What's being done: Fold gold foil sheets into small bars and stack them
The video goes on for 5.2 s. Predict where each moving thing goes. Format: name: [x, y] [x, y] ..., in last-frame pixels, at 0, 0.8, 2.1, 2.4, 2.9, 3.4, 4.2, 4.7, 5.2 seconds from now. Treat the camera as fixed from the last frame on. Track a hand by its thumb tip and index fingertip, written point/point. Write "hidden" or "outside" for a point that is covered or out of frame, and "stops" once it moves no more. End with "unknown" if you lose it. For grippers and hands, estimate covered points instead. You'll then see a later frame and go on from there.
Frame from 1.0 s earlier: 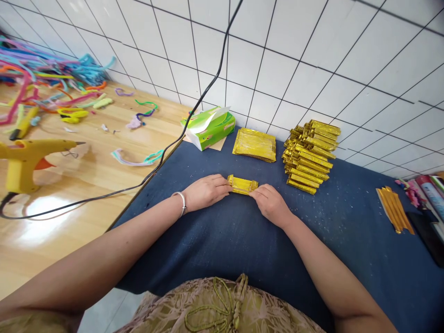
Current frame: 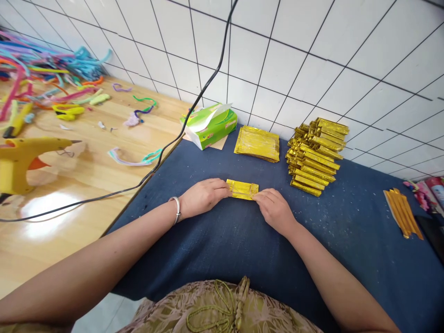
left hand: [225, 196]/[233, 196] [224, 197]/[232, 197] [228, 190]/[230, 191] [228, 187]/[228, 187] [228, 187]/[227, 188] [228, 188]/[225, 187] [225, 188]/[227, 189] [225, 186]/[227, 183] [221, 191]/[231, 193]
right hand: [260, 203]/[252, 200] [260, 201]/[253, 199] [259, 194]/[252, 192] [259, 192]/[253, 191] [257, 191]/[256, 192] [257, 191]/[258, 191] [259, 196]/[258, 196] [259, 198]/[256, 196] [257, 202]/[253, 203]

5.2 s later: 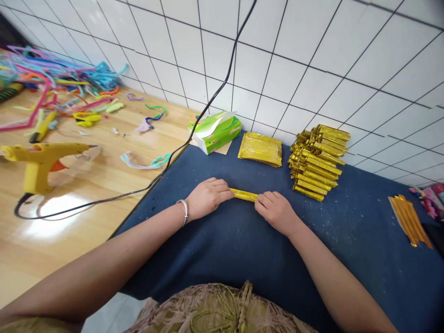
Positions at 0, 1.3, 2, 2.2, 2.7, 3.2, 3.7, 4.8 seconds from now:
left hand: [225, 195]/[235, 196] [244, 218]/[245, 203] [239, 218]/[243, 201] [235, 219]/[242, 199] [227, 216]/[239, 202] [221, 209]/[232, 201] [238, 198]/[231, 194] [235, 199]/[237, 200]
right hand: [260, 206]/[255, 207] [250, 215]/[243, 199] [241, 216]/[239, 195] [249, 216]/[244, 198] [260, 222]/[253, 205] [263, 219]/[255, 206] [260, 212]/[255, 207] [263, 206]/[259, 206]

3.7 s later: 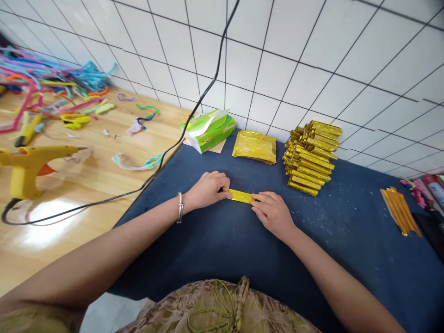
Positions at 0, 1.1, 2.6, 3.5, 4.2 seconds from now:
left hand: [233, 195]/[226, 191] [230, 196]/[232, 197] [226, 213]/[237, 194] [232, 189]/[226, 189] [230, 191]/[231, 185]
right hand: [256, 208]/[250, 204] [258, 202]/[255, 202] [252, 218]/[248, 199] [257, 198]/[256, 201] [256, 198]/[257, 192]

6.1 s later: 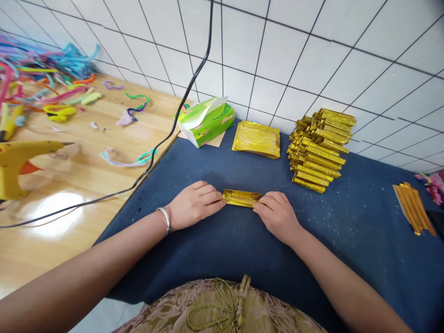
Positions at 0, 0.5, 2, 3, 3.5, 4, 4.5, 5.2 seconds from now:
gold foil sheet: [241, 198] [242, 199] [244, 194] [245, 193] [246, 193] [245, 193] [246, 196] [251, 198]
left hand: [216, 205]/[226, 203] [218, 202]/[225, 201] [224, 198]/[226, 197] [229, 192]/[222, 193] [231, 202]/[238, 200] [230, 209]/[238, 201] [237, 200]/[239, 194] [243, 192]/[257, 195]
right hand: [258, 210]/[254, 207] [258, 212]/[254, 209] [260, 203]/[259, 205] [259, 200]/[265, 206] [258, 205]/[253, 201] [255, 209]/[245, 199] [253, 224]/[246, 213] [275, 199]/[265, 187]

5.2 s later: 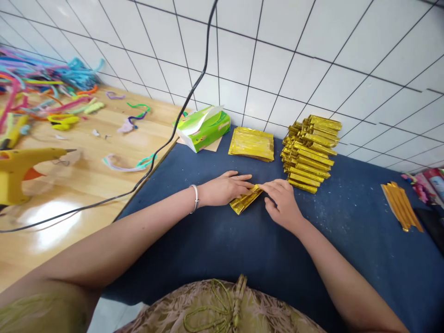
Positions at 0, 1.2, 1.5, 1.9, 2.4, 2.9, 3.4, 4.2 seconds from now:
left hand: [239, 193]/[252, 196] [223, 206]/[227, 200] [223, 204]/[226, 199] [223, 202]/[226, 200] [224, 196]/[225, 198] [225, 195]/[222, 198] [224, 201]/[228, 199] [221, 200]/[227, 198]
right hand: [268, 199]/[259, 188] [257, 202]/[254, 199] [257, 202]/[254, 200] [258, 202]/[254, 203] [258, 198]/[257, 201] [257, 198]/[259, 201] [257, 199]/[251, 198] [257, 202]/[252, 199]

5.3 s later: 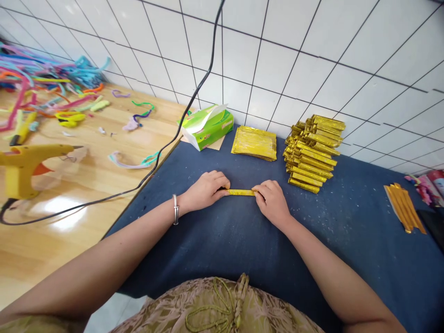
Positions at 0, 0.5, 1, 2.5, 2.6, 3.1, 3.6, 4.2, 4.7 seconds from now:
gold foil sheet: [241, 192] [241, 195] [253, 196] [259, 184] [258, 184] [257, 185] [258, 194] [254, 190] [256, 190]
left hand: [229, 192]/[228, 190] [230, 192]/[229, 192] [247, 194]/[248, 195] [253, 182]/[254, 183] [252, 182]/[252, 183] [252, 185]/[257, 180] [256, 193]/[253, 197] [250, 190]/[250, 191] [250, 189]/[249, 190]
right hand: [258, 193]/[253, 191] [256, 199]/[254, 198] [257, 200]/[255, 193] [266, 190]/[262, 188] [265, 190]/[262, 188] [265, 192]/[262, 190] [260, 195]/[260, 198] [259, 195]/[258, 193] [264, 196]/[264, 196]

